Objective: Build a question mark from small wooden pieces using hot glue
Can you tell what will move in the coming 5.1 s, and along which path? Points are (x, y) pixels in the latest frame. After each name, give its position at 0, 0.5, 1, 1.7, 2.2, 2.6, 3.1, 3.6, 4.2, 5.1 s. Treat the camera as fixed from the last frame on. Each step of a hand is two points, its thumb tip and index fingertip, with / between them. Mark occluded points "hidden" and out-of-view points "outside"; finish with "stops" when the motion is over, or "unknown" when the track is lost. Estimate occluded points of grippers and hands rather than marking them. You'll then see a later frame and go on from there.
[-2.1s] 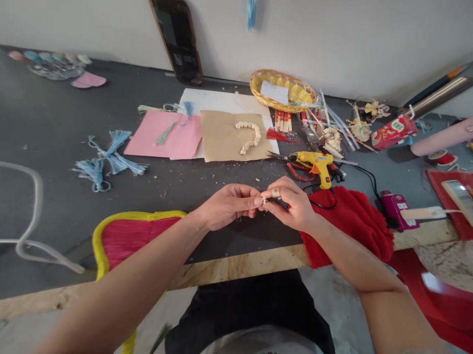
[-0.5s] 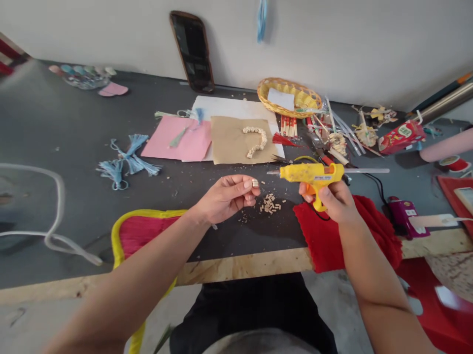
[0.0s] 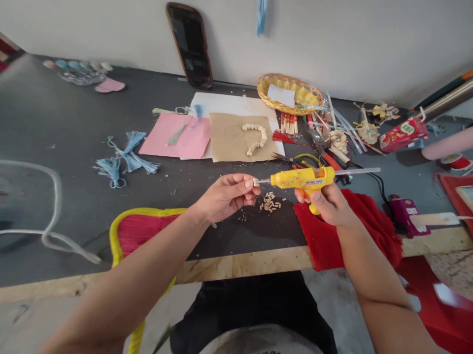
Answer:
yellow hot glue gun: (305, 180) (305, 180) (304, 180) (321, 163) (310, 165) stops
small glued cluster of wooden pieces: (256, 182) (256, 182) (255, 181) (252, 175) (253, 176) (250, 174) (259, 187) stops
left hand: (254, 185)/(256, 186) (254, 185)/(255, 186) (254, 182)/(254, 185) (251, 177)/(252, 180) (252, 178)/(252, 180) (249, 177)/(250, 179) (258, 188)/(260, 190) stops
right hand: (312, 192)/(300, 198) (309, 193)/(299, 198) (309, 193)/(300, 197) (331, 168)/(316, 166) (318, 165)/(315, 165) (264, 179)/(266, 181) (272, 187)/(269, 189) (269, 191)/(266, 192) (270, 193)/(267, 196) (272, 196)/(265, 194)

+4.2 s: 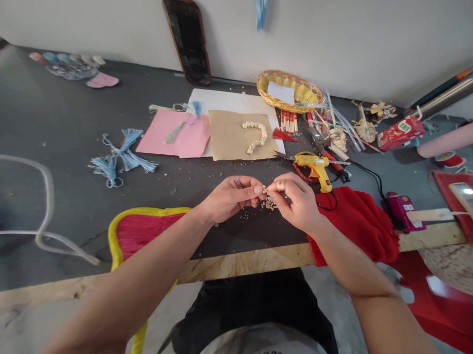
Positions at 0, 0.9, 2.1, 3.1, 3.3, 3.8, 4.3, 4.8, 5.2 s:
right hand: (272, 190)/(270, 194) (275, 194)/(268, 191) (271, 191)/(271, 195) (267, 198)/(263, 192) (268, 196)/(266, 191) (265, 199)/(265, 190) (268, 196)/(265, 192) (300, 173)/(299, 163) (317, 176)/(324, 180)

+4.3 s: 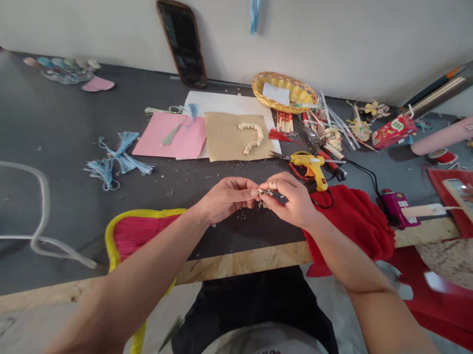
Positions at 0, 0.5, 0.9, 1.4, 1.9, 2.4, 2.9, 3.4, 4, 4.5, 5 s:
yellow hot glue gun: (310, 162) (310, 162) (310, 163) (330, 152) (299, 173) (297, 174) (299, 174) (297, 174) (296, 175) (320, 155) (311, 162)
small glued cluster of wooden pieces: (260, 192) (257, 186) (256, 182) (252, 176) stops
left hand: (262, 193)/(260, 194) (257, 187)/(257, 188) (255, 185)/(254, 185) (253, 178)/(252, 179) stops
right hand: (264, 195)/(261, 192) (295, 171)/(294, 162) (313, 175)/(320, 178) (321, 172)/(322, 160) (304, 188)/(293, 185) (300, 190)/(294, 185) (302, 189)/(294, 190) (301, 190)/(295, 187) (301, 191)/(293, 187) (329, 160)/(321, 161) (322, 162)/(322, 162)

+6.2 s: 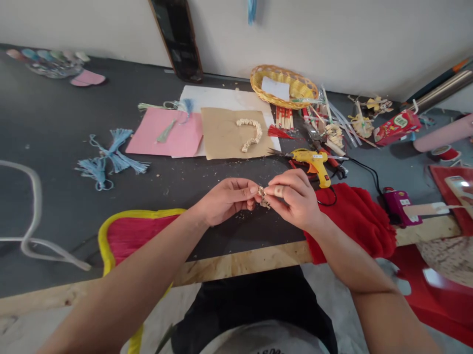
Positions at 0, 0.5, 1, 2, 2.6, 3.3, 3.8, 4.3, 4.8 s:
left hand: (262, 190)/(261, 197) (262, 191)/(260, 198) (263, 194)/(259, 197) (264, 198)/(259, 203) (264, 198)/(260, 200) (264, 200)/(262, 200) (265, 202)/(262, 202) (264, 200)/(261, 199) (264, 198)/(263, 198)

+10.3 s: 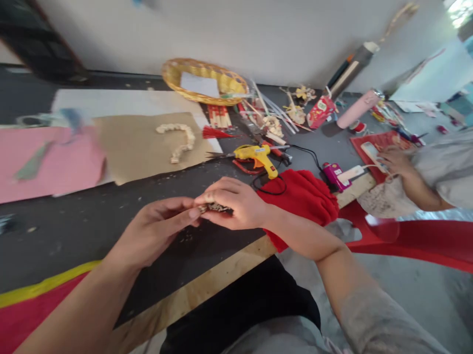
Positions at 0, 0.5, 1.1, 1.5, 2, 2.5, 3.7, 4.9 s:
small glued cluster of wooden pieces: (202, 208) (204, 209) (201, 211) (204, 212) (204, 210) (202, 212) (196, 200) (196, 205)
left hand: (204, 212)/(204, 209) (207, 214)/(205, 205) (202, 216)/(202, 213) (204, 217)/(204, 211) (204, 215)/(206, 211) (203, 214)/(208, 211) (195, 203)/(196, 202) (196, 208)/(197, 204)
right hand: (203, 212)/(197, 206) (200, 212)/(198, 209) (207, 217)/(197, 205) (206, 214)/(206, 211) (206, 215)/(204, 209) (208, 211)/(200, 210) (221, 192)/(237, 198) (207, 207)/(222, 212)

